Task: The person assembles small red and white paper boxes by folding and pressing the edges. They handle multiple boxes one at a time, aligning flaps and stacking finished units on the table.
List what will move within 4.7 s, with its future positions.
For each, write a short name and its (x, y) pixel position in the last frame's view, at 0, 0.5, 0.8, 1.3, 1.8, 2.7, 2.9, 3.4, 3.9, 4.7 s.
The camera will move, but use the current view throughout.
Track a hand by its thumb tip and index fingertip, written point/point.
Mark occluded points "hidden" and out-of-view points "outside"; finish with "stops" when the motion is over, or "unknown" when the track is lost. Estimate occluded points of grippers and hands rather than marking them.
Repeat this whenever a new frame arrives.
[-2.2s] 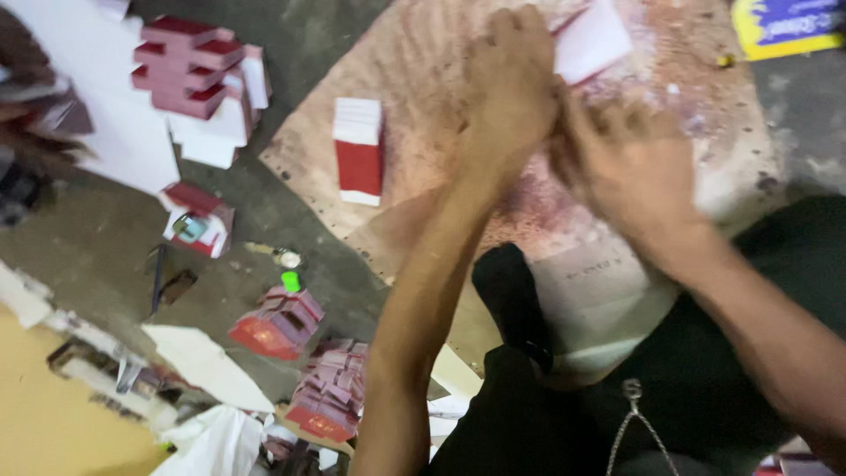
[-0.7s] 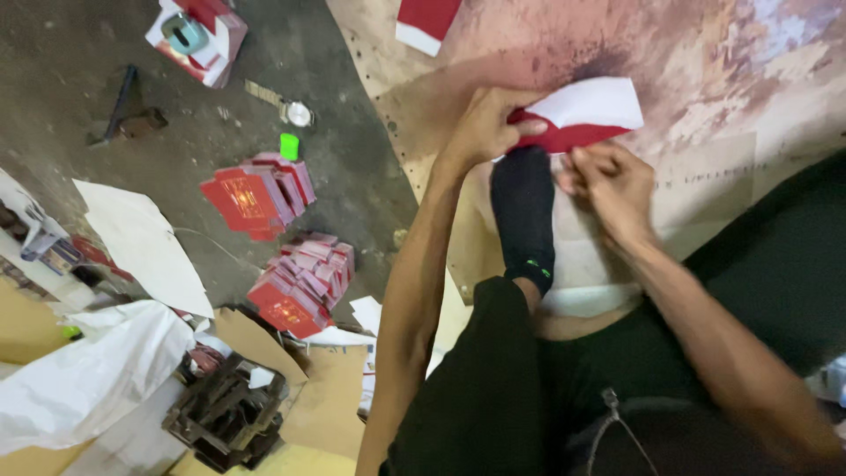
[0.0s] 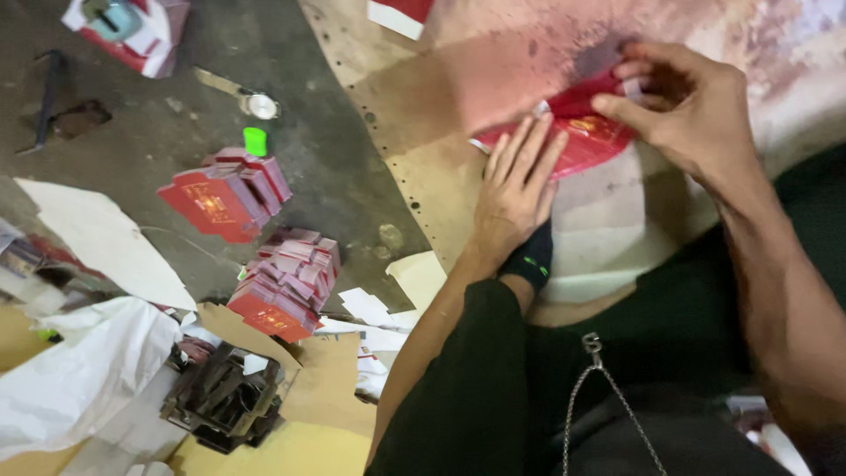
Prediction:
stack of red and white paper box blanks: (568, 127) (576, 115) (583, 121) (577, 112) (571, 117) (581, 86) (594, 104) (572, 122) (568, 129) (559, 119)
left hand: (557, 176)/(567, 127) (557, 174)/(566, 127) (555, 171)/(564, 125) (555, 172)/(565, 122) (554, 169)/(560, 121) (565, 159)/(568, 103) (573, 169)/(581, 109) (564, 179)/(560, 126) (562, 178)/(558, 129) (560, 180)/(550, 128)
right hand: (618, 105)/(637, 70) (627, 86)/(638, 62) (617, 97)/(627, 71) (612, 94)/(626, 65) (604, 83)/(616, 64) (617, 64)/(637, 40) (625, 79)/(650, 44) (598, 96)/(613, 67) (600, 98)/(611, 74) (585, 104)/(602, 77)

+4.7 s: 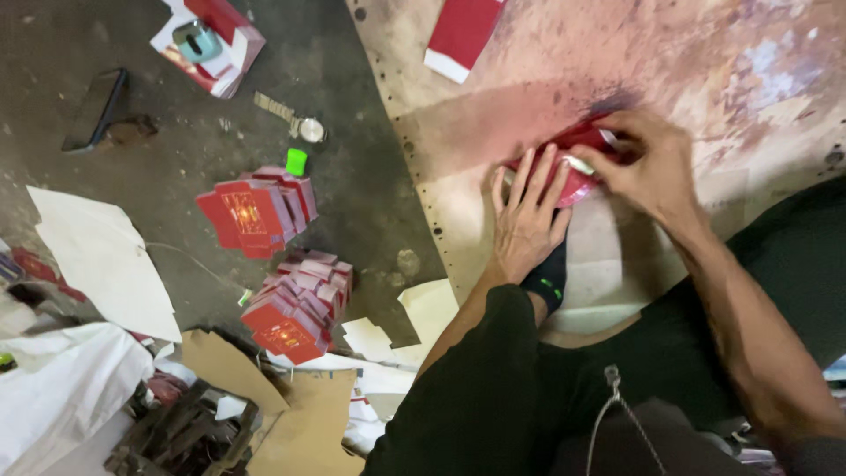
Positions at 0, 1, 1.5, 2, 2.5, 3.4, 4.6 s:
stack of red and white paper box blanks: (571, 159) (573, 157) (564, 175) (570, 162) (563, 176) (568, 164) (565, 160)
left hand: (568, 212)/(565, 164) (561, 213)/(556, 169) (558, 212)/(555, 173) (551, 214)/(554, 173) (549, 212)/(553, 170) (551, 209)/(551, 171) (560, 213)/(548, 172)
right hand: (594, 147)/(607, 128) (592, 154)/(607, 128) (598, 152)/(599, 144) (593, 158)/(602, 138) (586, 168)/(596, 152) (587, 156)/(597, 132) (583, 160)/(589, 139)

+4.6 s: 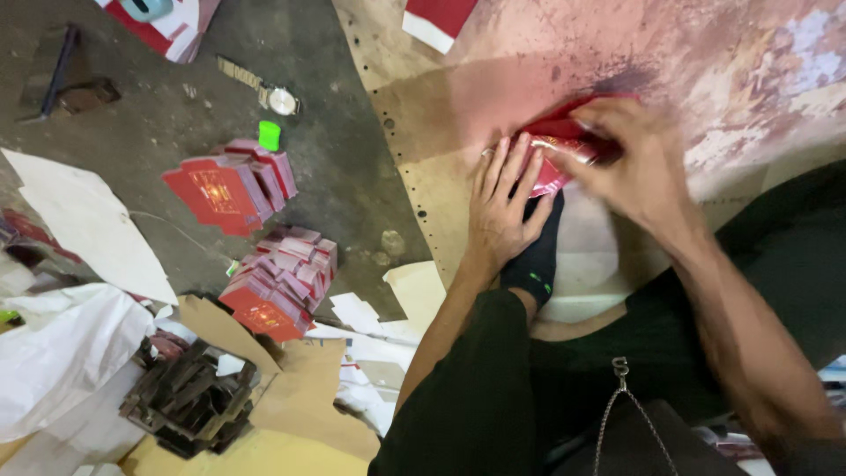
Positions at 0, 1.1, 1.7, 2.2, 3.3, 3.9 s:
left hand: (552, 196)/(539, 152) (554, 197)/(534, 154) (550, 195)/(529, 153) stops
right hand: (580, 139)/(589, 113) (574, 131)/(584, 115) (569, 138)/(583, 118) (564, 145)/(573, 136) (565, 140)/(579, 112) (568, 138)/(579, 116)

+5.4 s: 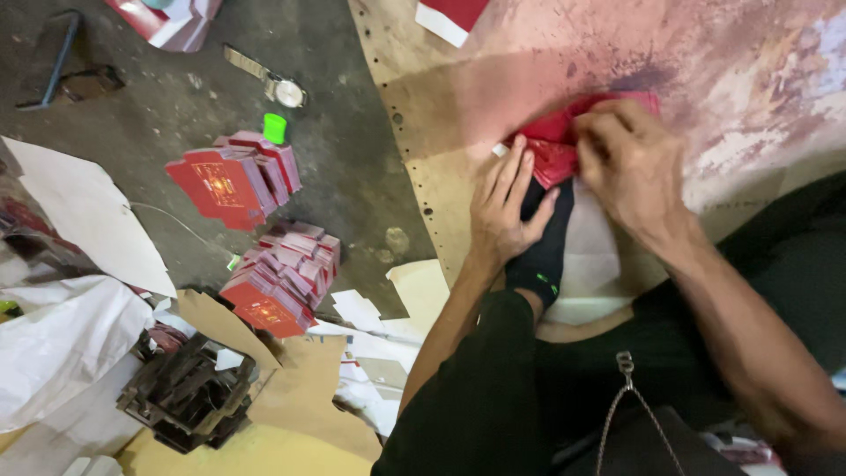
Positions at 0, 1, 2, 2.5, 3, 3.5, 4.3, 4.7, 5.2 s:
stack of red and white paper box blanks: (558, 135) (551, 120) (544, 133) (553, 128) (554, 126) (586, 112) (610, 109) (607, 102) (673, 117)
stack of red and white paper box blanks: (451, 17) (451, 17) (451, 17) (451, 17) (451, 17) (451, 17) (451, 17) (451, 17) outside
left hand: (550, 187)/(527, 147) (544, 181)/(520, 142) (536, 182)/(519, 152) (529, 176)/(512, 150) (522, 166)/(511, 142) (582, 187)/(580, 123) (601, 197)/(596, 120) (533, 81)/(523, 28) outside
right hand: (572, 128)/(578, 110) (557, 135)/(567, 107) (560, 132)/(568, 110) (558, 132)/(570, 106) (558, 133)/(574, 102) (597, 134)/(616, 101) (630, 130)/(645, 104) (645, 79)/(689, 33) (626, 153)/(664, 108)

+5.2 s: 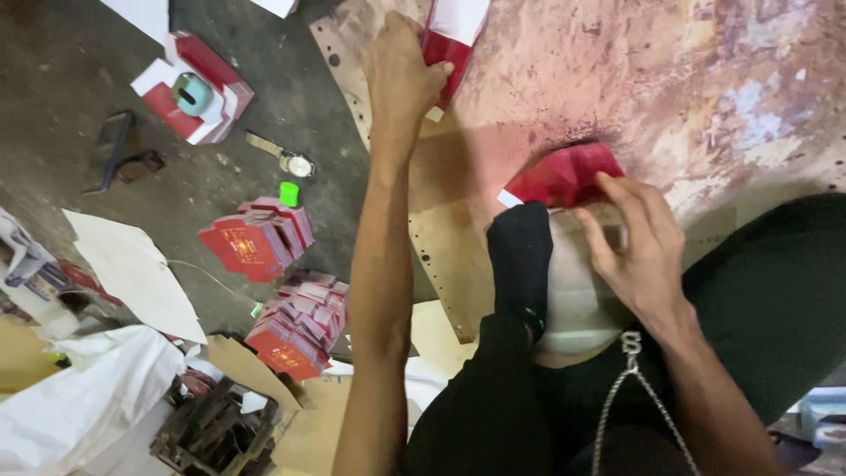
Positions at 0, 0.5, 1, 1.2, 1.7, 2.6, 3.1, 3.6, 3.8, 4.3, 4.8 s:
stack of red and white paper box blanks: (452, 48) (547, 240) (544, 238) (558, 221) (570, 185) (543, 197) (552, 195) (552, 199) (550, 198) (543, 199) (543, 191)
left hand: (442, 57)/(409, 30) (542, 245)/(539, 216) (537, 229)/(530, 206) (533, 226)/(532, 201) (536, 188)/(546, 156) (530, 235)/(533, 200) (536, 237)/(535, 200) (543, 235)/(532, 198) stops
right hand: (581, 206)/(603, 170) (554, 236)/(548, 218) (556, 228)/(565, 224) (552, 219)/(562, 219) (611, 226)/(597, 191) (580, 179)/(589, 153) (578, 178)/(591, 160) (577, 177)/(586, 154) (569, 178)/(582, 157) (574, 173)/(584, 154) (577, 178)/(583, 157)

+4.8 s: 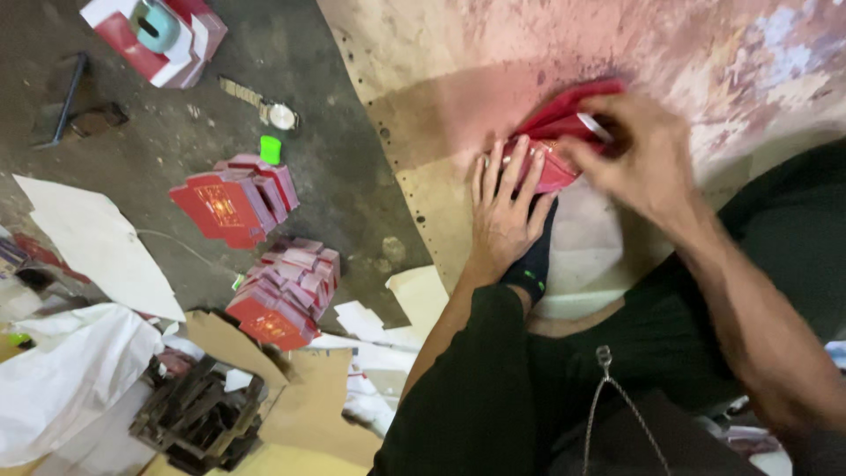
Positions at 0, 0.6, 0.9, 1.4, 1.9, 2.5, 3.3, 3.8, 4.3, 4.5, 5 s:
stack of red and white paper box blanks: (555, 145) (555, 147) (547, 141) (540, 143) (534, 140) (536, 143) (534, 149) (539, 145) (531, 146) stops
left hand: (554, 198)/(539, 155) (554, 201)/(539, 158) (555, 196)/(539, 153) (532, 191)/(527, 154) (524, 194)/(515, 154) (528, 194)/(519, 157) (529, 198)/(514, 157) (528, 193)/(513, 154) (526, 192)/(510, 153) stops
right hand: (587, 134)/(595, 111) (581, 141)/(590, 121) (583, 133)/(591, 119) (568, 135)/(579, 117) (553, 131)/(559, 112) (559, 135)/(559, 117) (557, 135)/(563, 121) (544, 142)/(559, 116) (542, 145)/(553, 119) (545, 133)/(550, 114) (540, 141)/(545, 121)

